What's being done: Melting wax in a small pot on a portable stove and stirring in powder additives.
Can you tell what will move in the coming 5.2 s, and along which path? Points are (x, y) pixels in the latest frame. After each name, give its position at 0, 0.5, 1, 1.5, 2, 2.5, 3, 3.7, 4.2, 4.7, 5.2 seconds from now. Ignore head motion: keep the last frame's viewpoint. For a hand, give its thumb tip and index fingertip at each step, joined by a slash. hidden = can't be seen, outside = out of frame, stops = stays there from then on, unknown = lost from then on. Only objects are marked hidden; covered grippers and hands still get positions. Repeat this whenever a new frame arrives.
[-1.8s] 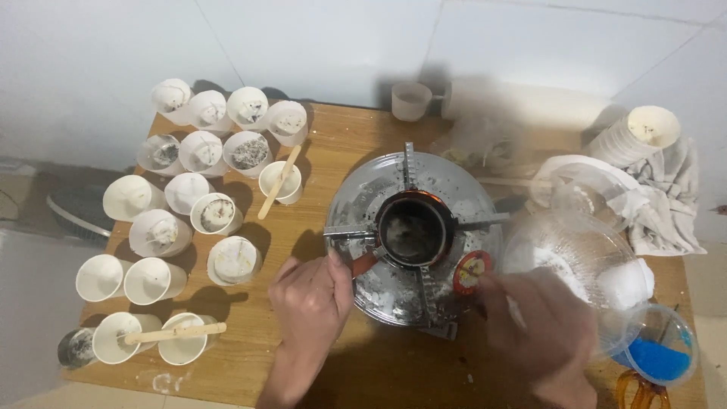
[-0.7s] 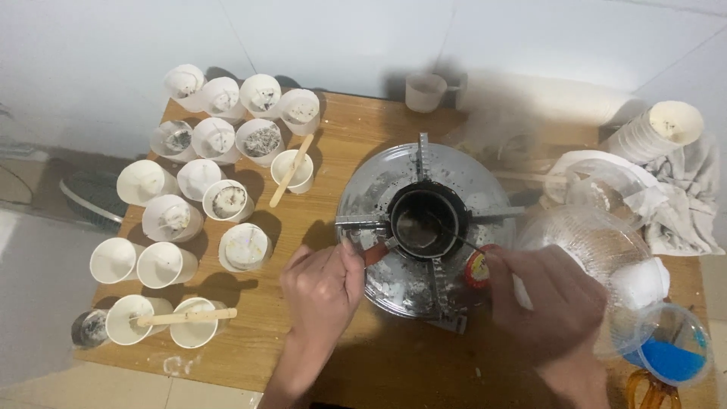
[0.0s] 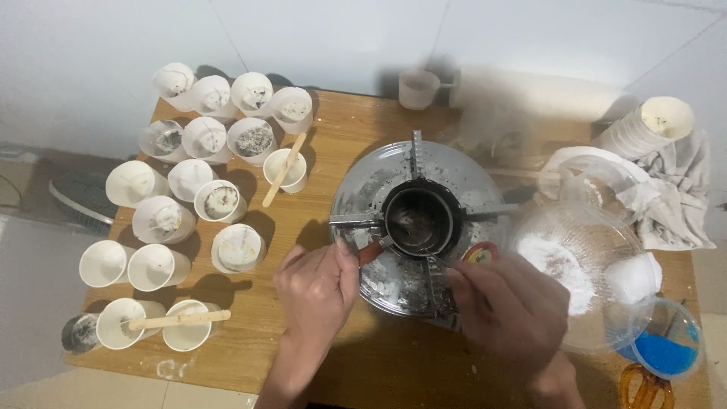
long metal spoon: (443, 265) (447, 255) (446, 256) (445, 260) (449, 263) (445, 259) (437, 265) (460, 238) stops
right hand: (453, 273)/(457, 274) (464, 259)/(468, 259) (454, 268)/(457, 268) (454, 269)/(461, 270) (464, 268)/(465, 277) (460, 266)/(461, 265) (447, 270)/(450, 271) (484, 233)/(479, 251) (475, 229)/(471, 236) (472, 238)/(473, 246) (470, 243)/(466, 250)

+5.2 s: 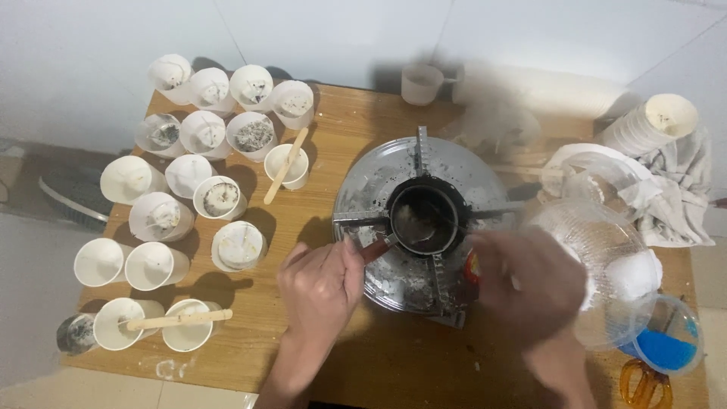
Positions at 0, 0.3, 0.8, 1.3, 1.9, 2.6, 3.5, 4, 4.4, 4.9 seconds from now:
long metal spoon: (465, 233) (460, 265) (466, 269) (478, 255) (496, 263) (509, 243) (505, 255) (517, 253) (519, 248) (500, 278)
left hand: (345, 239)/(349, 278) (346, 240)/(347, 279) (342, 240)/(343, 280) (340, 243)/(348, 284) (331, 248)/(345, 277) (326, 254)/(346, 274) (328, 252)/(345, 280) stops
right hand: (477, 241)/(472, 247) (476, 253)/(465, 289) (489, 265)/(487, 285) (505, 261)/(501, 274) (511, 275)/(507, 268) (523, 251)/(521, 258) (522, 273)/(519, 268) (564, 271)/(542, 293) (583, 256)/(547, 301) (516, 313)/(521, 297)

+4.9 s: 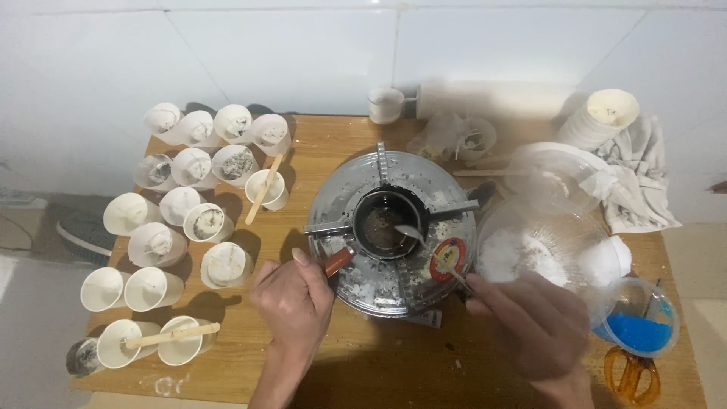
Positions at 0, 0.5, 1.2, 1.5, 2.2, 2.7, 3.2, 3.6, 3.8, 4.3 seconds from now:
long metal spoon: (449, 267) (449, 277) (594, 280) (596, 281) (600, 265) (592, 255) (586, 245) (584, 247) (594, 251) (594, 251)
left hand: (299, 254)/(316, 294) (299, 254)/(318, 289) (296, 251)/(315, 278) (294, 251)/(316, 281) (291, 253)/(312, 288) (291, 253)/(312, 286) (292, 253)/(312, 284) (292, 252)/(312, 284) (295, 251)/(311, 285) (294, 245)/(314, 278)
right hand: (468, 299)/(470, 282) (469, 312)/(475, 293) (657, 313)/(603, 330) (646, 312)/(615, 346) (668, 275)/(647, 334) (654, 245)/(616, 278) (633, 229)/(622, 257) (632, 231)/(629, 259) (684, 262)/(681, 262) (446, 314)/(493, 199)

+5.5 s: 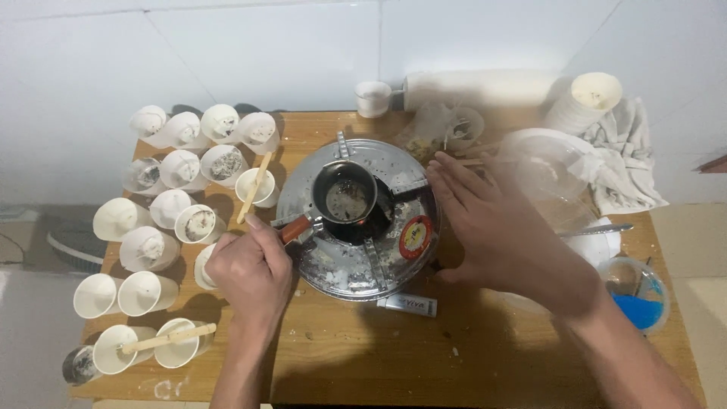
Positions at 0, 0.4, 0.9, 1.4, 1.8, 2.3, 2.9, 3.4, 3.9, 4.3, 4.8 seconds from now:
small black pot with wooden handle: (345, 192) (345, 192) (354, 201) (357, 204) (357, 207) (356, 206) (362, 206) stops
small dropper bottle with black cap: (467, 187) (467, 187) (467, 187) (467, 187) (467, 187) (467, 187) (467, 187) (467, 187) (467, 187) (467, 187) (468, 169)
left hand: (253, 219)/(269, 265) (252, 219)/(269, 263) (266, 228)/(280, 268) (285, 229)/(286, 266) (287, 233)/(286, 260) (297, 245)/(306, 262) (352, 279)/(334, 274) (378, 283)/(345, 272) (370, 304)/(332, 280) (314, 357)/(323, 346) (359, 396)/outside
right hand: (435, 286)/(429, 170) (445, 275)/(429, 171) (444, 278)/(430, 169) (437, 281)/(431, 167) (424, 288)/(438, 161) (425, 284)/(451, 162) (401, 306)/(418, 306) (420, 299)/(434, 302) (465, 273)/(468, 284) (475, 172)/(490, 190) (467, 168)/(469, 174)

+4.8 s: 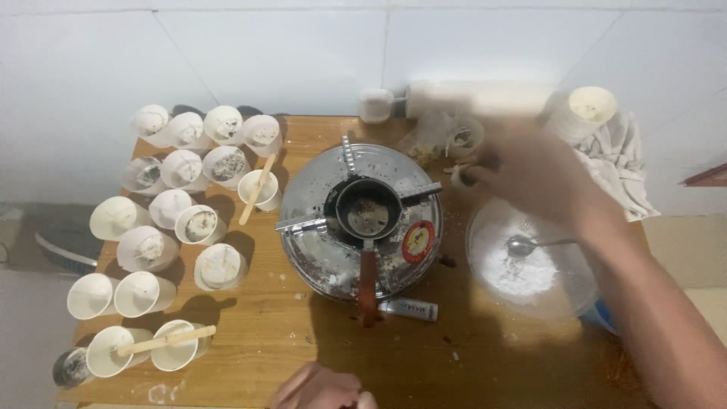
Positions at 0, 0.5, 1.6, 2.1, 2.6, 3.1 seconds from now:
small dropper bottle with black cap: (468, 175) (486, 330) outside (417, 386) (416, 373) (370, 325)
left hand: (361, 398)/outside (481, 376)/(466, 331) outside (430, 379)/(419, 373) (432, 391)/(417, 342) (396, 307)/(387, 274)
right hand: (470, 172)/(472, 179) (498, 318)/(511, 312) outside (424, 390)/(435, 366) (435, 407)/(431, 337) (401, 298)/(389, 264)

